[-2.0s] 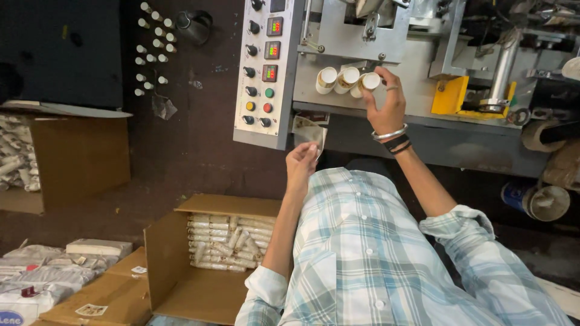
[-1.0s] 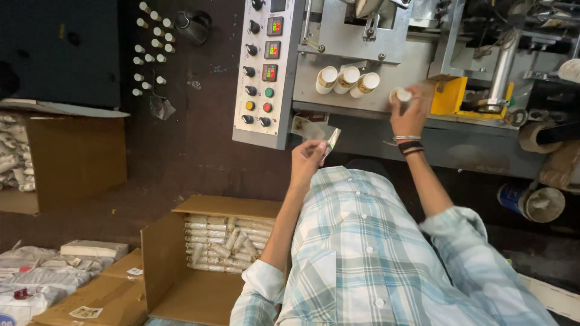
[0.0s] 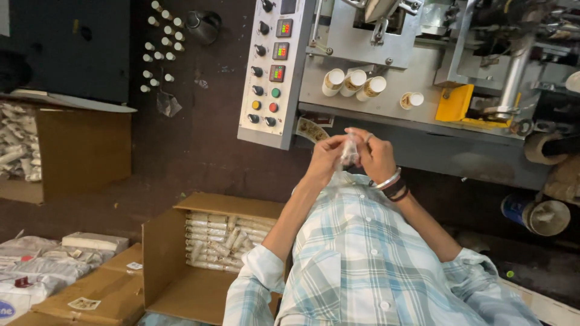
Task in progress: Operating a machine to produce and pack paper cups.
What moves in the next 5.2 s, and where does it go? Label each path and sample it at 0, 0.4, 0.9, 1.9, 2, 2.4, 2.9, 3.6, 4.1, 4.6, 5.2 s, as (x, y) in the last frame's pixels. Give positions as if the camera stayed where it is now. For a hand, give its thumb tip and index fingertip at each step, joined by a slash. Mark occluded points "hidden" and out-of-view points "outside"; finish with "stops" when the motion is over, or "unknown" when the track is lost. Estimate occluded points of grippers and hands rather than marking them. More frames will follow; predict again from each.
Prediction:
stack of printed paper cups: (372, 88) (372, 88) (372, 88) (339, 138) (329, 170) (382, 181) hidden hidden hidden hidden hidden
clear plastic sleeve: (347, 156) (345, 164) (366, 155) (328, 137) (320, 173) (364, 175) hidden hidden hidden hidden hidden
clear plastic sleeve: hidden hidden hidden hidden hidden hidden hidden outside outside (545, 170) (452, 177)
left hand: (347, 142)/(353, 138) (349, 149)/(351, 153) (357, 142)/(358, 146) (353, 150)/(355, 146) (362, 164)/(364, 149) (372, 156)/(374, 155) (316, 221)/(306, 209) (363, 213)/(358, 203) (522, 175)/(513, 159) (533, 174)/(525, 175) (446, 192)/(439, 182)
right hand: (358, 135)/(351, 130) (369, 142)/(367, 152) (379, 137)/(375, 139) (364, 142)/(353, 142) (360, 150)/(348, 155) (382, 142)/(374, 136) (521, 168)/(520, 165) outside outside outside/(575, 149) (474, 151)/(467, 148)

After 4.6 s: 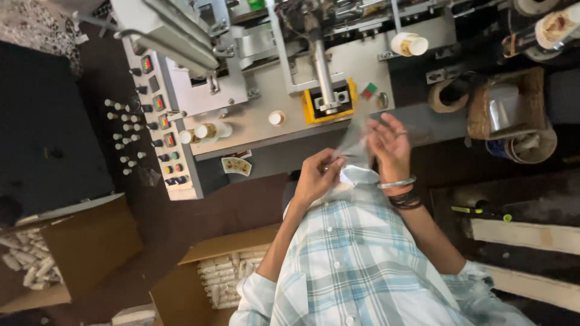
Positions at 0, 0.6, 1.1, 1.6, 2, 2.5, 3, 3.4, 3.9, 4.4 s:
stack of printed paper cups: (213, 131) (213, 131) (213, 131) (213, 131) (213, 131) (213, 131) (213, 131) (213, 131) (213, 131) (253, 153)
clear plastic sleeve: (354, 154) (270, 188) (240, 178) (222, 171) (203, 176) (197, 180) (201, 216) (214, 216) (221, 189) (257, 169)
clear plastic sleeve: hidden hidden hidden hidden hidden hidden (197, 167) (206, 166) (194, 163) (237, 153)
left hand: (344, 161)/(344, 162) (263, 203)/(264, 195) (237, 185)/(246, 186) (191, 183)/(197, 177) (167, 162)/(181, 148) (204, 188)/(215, 186) (210, 177)/(219, 171) (217, 183)/(227, 185) (214, 175)/(223, 172) (248, 155)/(253, 152)
right hand: (377, 136)/(378, 126) (277, 162)/(275, 160) (239, 162)/(237, 159) (257, 162)/(257, 156) (234, 187)/(237, 181) (186, 168)/(190, 161) (198, 171)/(197, 167) (227, 170)/(230, 179) (213, 164)/(216, 165) (237, 142)/(239, 140)

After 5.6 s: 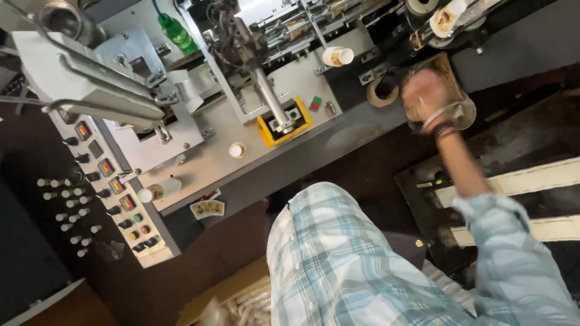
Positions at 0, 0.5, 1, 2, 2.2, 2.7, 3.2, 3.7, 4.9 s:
clear plastic sleeve: hidden (233, 226) (257, 162) (152, 244) (135, 255) (123, 265) (124, 249) (137, 245) hidden
stack of printed paper cups: hidden outside (378, 75) (183, 173) (177, 178) (162, 188) stops
medium stack of paper cups: hidden hidden hidden (189, 227) (173, 238) (160, 243) (167, 232) (183, 232) (234, 152)
left hand: (237, 310)/(236, 309) (243, 229)/(239, 233) (272, 163)/(249, 129) (174, 243)/(174, 225) (157, 253)/(157, 238) (140, 260)/(144, 243) (141, 249)/(153, 227) (147, 247)/(170, 231) (190, 51)/(170, 47)
right hand: (415, 84)/(416, 81) outside (356, 132)/(357, 97) (181, 200)/(188, 178) (177, 188)/(184, 168) (163, 201)/(163, 175) (136, 199)/(138, 174) (162, 217)/(170, 185) (320, 187)/(325, 177)

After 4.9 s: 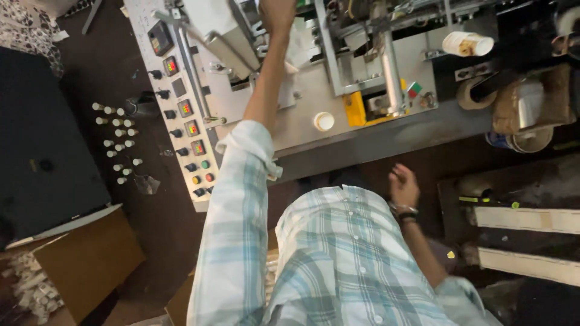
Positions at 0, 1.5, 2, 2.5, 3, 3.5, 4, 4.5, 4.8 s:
clear plastic sleeve: hidden (300, 53) (308, 40) (305, 43) outside outside (325, 160) (337, 162) (291, 181)
stack of printed paper cups: (468, 44) (468, 44) (468, 44) (468, 44) (468, 44) (468, 44) (461, 45) (389, 143) (321, 166)
green bottle with blue nozzle: hidden (309, 84) (314, 75) (314, 74) outside outside outside hidden hidden
few nested paper cups: hidden hidden hidden hidden (521, 63) (483, 47) (474, 44) hidden hidden
left hand: outside (312, 75)/(307, 86) (320, 64)/(309, 73) (319, 65)/(309, 67) outside outside (344, 154)/(344, 160) (341, 161)/(348, 149) (296, 181)/(316, 178)

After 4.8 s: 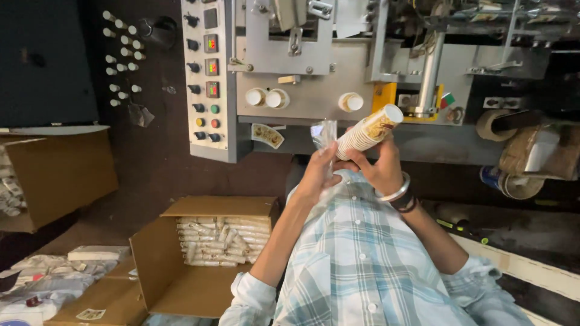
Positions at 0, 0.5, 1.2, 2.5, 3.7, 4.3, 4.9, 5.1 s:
clear plastic sleeve: (325, 140) (255, 148) (256, 144) (267, 146) (284, 151) (245, 174) (289, 188) (284, 190)
clear plastic sleeve: hidden hidden hidden hidden hidden (249, 125) (310, 157) (277, 129)
stack of printed paper cups: (369, 131) (298, 98) (280, 92) stops
left hand: (333, 141)/(351, 146) (243, 153)/(262, 145) (254, 152)/(262, 156) (260, 150)/(266, 153) (285, 167)/(284, 158) (267, 140)/(276, 142) (285, 179)/(297, 171) (283, 152)/(289, 153)
right hand: (349, 151)/(361, 128) (291, 103)/(306, 87) (343, 99)/(361, 82) (345, 92)/(360, 72) (301, 131)/(297, 133) (281, 133)/(278, 132) (293, 174)/(292, 177) (302, 158)/(295, 155)

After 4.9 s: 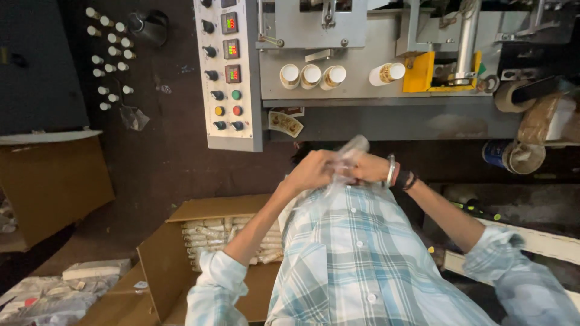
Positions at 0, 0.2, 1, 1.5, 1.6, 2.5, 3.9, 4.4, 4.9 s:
clear plastic sleeve: (333, 181) (335, 182) (305, 156) (296, 170) (287, 190) hidden hidden hidden hidden
clear plastic sleeve: (355, 148) (323, 120) (302, 116) (278, 129) (271, 140) (303, 130) (308, 162) (316, 163) (335, 106)
stack of printed paper cups: (311, 76) (311, 76) (311, 76) (311, 76) (311, 76) (311, 76) (311, 76) (311, 76) (318, 96)
stack of printed paper cups: (333, 77) (333, 77) (307, 152) (295, 175) (286, 192) hidden hidden hidden hidden
left hand: (330, 172)/(342, 163) (331, 144)/(336, 144) (314, 134)/(321, 128) (292, 145)/(300, 147) (295, 155)/(297, 152) (314, 144)/(301, 131) (318, 139)/(321, 144) (313, 125)/(318, 126) (307, 100)/(309, 97)
right hand: (337, 166)/(334, 170) (355, 147)/(344, 145) (324, 127)/(312, 133) (307, 129)/(306, 136) (287, 158)/(284, 150) (328, 125)/(325, 116) (340, 124)/(338, 139) (338, 120)/(333, 118) (319, 89)/(318, 84)

